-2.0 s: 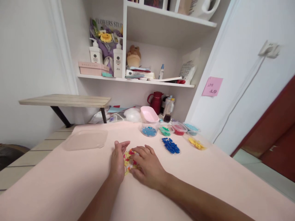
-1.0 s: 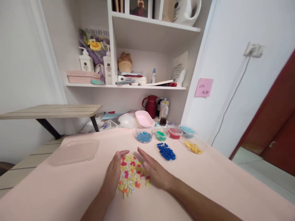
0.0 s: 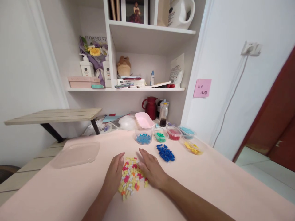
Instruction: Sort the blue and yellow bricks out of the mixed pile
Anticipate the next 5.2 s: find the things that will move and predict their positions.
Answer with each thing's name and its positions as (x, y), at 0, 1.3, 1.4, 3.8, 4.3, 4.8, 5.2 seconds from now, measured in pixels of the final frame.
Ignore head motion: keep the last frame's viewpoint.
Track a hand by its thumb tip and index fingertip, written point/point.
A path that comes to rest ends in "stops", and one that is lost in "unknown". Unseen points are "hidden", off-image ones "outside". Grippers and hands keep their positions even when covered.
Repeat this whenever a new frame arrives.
left hand: (123, 158)/(124, 154) (102, 160)/(107, 157) (103, 159)/(109, 156) unknown
right hand: (138, 165)/(139, 151) (140, 166)/(135, 154) (140, 166)/(135, 154) (161, 152)/(159, 138) (156, 159)/(155, 147) (157, 159)/(156, 148) (156, 161)/(152, 155)

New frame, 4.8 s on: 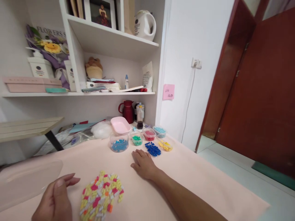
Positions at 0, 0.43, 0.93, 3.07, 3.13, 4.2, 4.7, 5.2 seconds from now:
clear plastic lid: (29, 183) (29, 183) (29, 183) hidden (142, 173) (138, 167) stops
left hand: (62, 182)/(72, 177) (47, 186)/(61, 175) (52, 194)/(50, 188) unknown
right hand: (134, 166)/(133, 154) (133, 168)/(129, 163) (133, 168)/(129, 163) (194, 170)/(187, 171) (194, 169)/(187, 171) (188, 173)/(182, 161) (186, 177)/(180, 164) (185, 170)/(179, 161)

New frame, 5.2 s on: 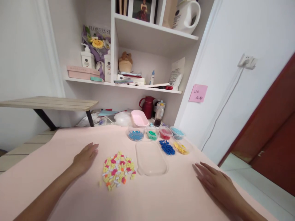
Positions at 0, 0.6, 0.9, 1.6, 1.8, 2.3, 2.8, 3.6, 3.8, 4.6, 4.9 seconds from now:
pile of mixed small bricks: (118, 169) (118, 169) (113, 171) stops
small yellow brick: hidden hidden hidden hidden hidden hidden hidden hidden hidden (126, 177) (131, 169)
left hand: (94, 151)/(96, 147) (98, 154)/(101, 151) stops
right hand: (199, 176)/(194, 165) (134, 175)/(133, 166) (127, 170)/(124, 170) (136, 161)/(133, 162) (134, 166)/(131, 168) (130, 171)/(127, 174) (129, 174)/(124, 173) (148, 156)/(143, 154) (144, 158)/(138, 153) (130, 176)/(126, 176) (134, 172)/(130, 169)

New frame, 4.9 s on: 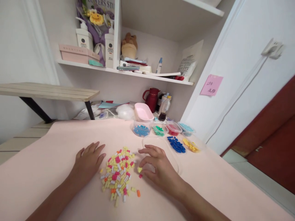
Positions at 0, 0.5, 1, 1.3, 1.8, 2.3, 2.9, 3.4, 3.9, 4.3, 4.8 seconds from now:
small yellow brick: (140, 169) (138, 175) (136, 176) (135, 176) (137, 169) (162, 153) hidden hidden hidden hidden hidden
right hand: (144, 173)/(139, 170) (138, 180)/(139, 175) (140, 178)/(137, 176) (141, 177)/(137, 175) (146, 170)/(142, 169) (168, 143)/(162, 137) (140, 177)/(135, 179) (134, 187)/(134, 190) (159, 156)/(150, 149) (140, 173)/(133, 174) (138, 174)/(135, 174)

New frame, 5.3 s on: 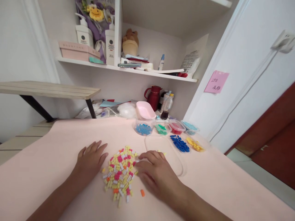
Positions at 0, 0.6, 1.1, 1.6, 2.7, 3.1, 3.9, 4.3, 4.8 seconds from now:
small yellow brick: (136, 173) (155, 156) hidden hidden hidden hidden hidden hidden hidden
right hand: (142, 173)/(135, 170) (158, 155)/(155, 156) (141, 179)/(135, 182) (138, 186)/(131, 187) (141, 183)/(135, 184) (138, 189)/(134, 188) (163, 155)/(156, 150) (138, 192)/(130, 192) (135, 199)/(133, 200)

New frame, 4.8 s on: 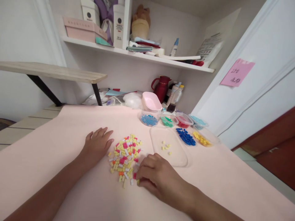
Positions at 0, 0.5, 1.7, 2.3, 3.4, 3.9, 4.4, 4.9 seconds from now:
small yellow brick: (138, 182) (143, 172) hidden hidden hidden hidden hidden hidden
right hand: (139, 182)/(137, 183) (146, 170)/(142, 170) (144, 171)/(136, 170) (144, 173)/(135, 173) (165, 148)/(156, 144) (132, 203)/(125, 188) (139, 177)/(132, 170) (136, 188)/(133, 182)

